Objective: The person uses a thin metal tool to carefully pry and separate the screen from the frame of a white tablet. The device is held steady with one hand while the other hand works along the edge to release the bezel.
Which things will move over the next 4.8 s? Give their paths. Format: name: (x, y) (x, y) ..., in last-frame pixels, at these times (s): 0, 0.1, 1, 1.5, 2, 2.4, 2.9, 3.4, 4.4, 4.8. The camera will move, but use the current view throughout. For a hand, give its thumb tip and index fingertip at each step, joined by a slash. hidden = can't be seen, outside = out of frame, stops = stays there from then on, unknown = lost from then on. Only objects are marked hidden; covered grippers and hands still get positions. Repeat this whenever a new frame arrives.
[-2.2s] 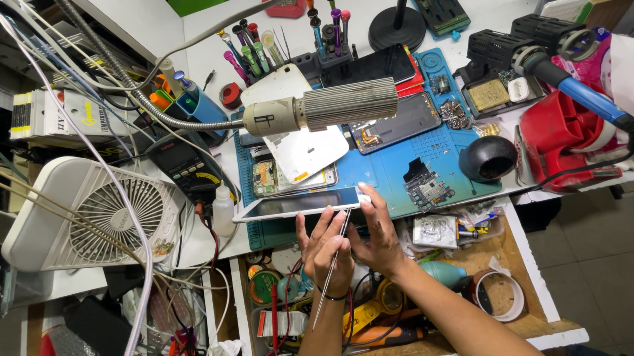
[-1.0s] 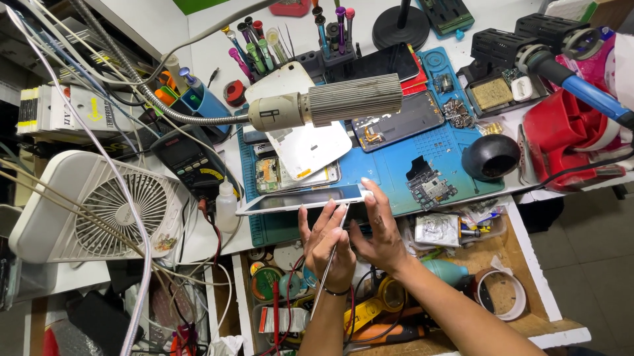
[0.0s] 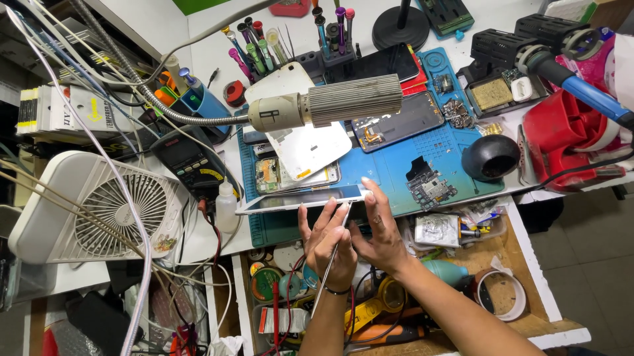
left hand: (351, 235)/(344, 229) (352, 234)/(344, 229) (354, 230)/(347, 227) (350, 230)/(345, 230) (348, 230)/(344, 229) (345, 221)/(341, 220) (348, 225)/(343, 225) (354, 225)/(346, 220) stops
right hand: (350, 221)/(365, 194) (350, 221)/(366, 194) (352, 219)/(376, 195) (355, 297)/(377, 296) (340, 313)/(347, 311) (340, 304)/(346, 298) (357, 282)/(374, 267) (363, 221)/(388, 181) (348, 225)/(365, 192) (349, 224)/(366, 192)

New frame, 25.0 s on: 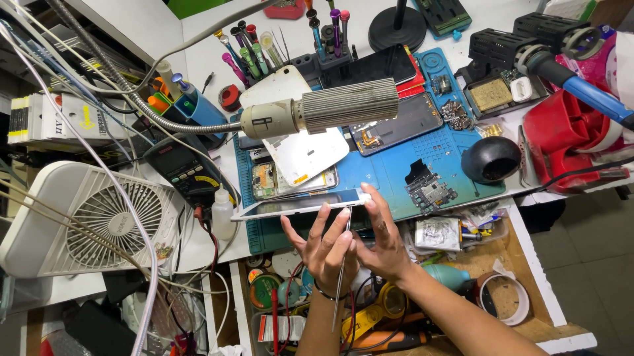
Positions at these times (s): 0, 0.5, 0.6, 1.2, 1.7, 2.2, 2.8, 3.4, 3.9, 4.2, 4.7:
right hand: (348, 233)/(370, 205) (349, 233)/(370, 204) (349, 233)/(370, 204) (348, 231)/(364, 201) (350, 230)/(363, 200) (352, 225)/(380, 192) (349, 228)/(371, 196) (348, 229)/(360, 202) stops

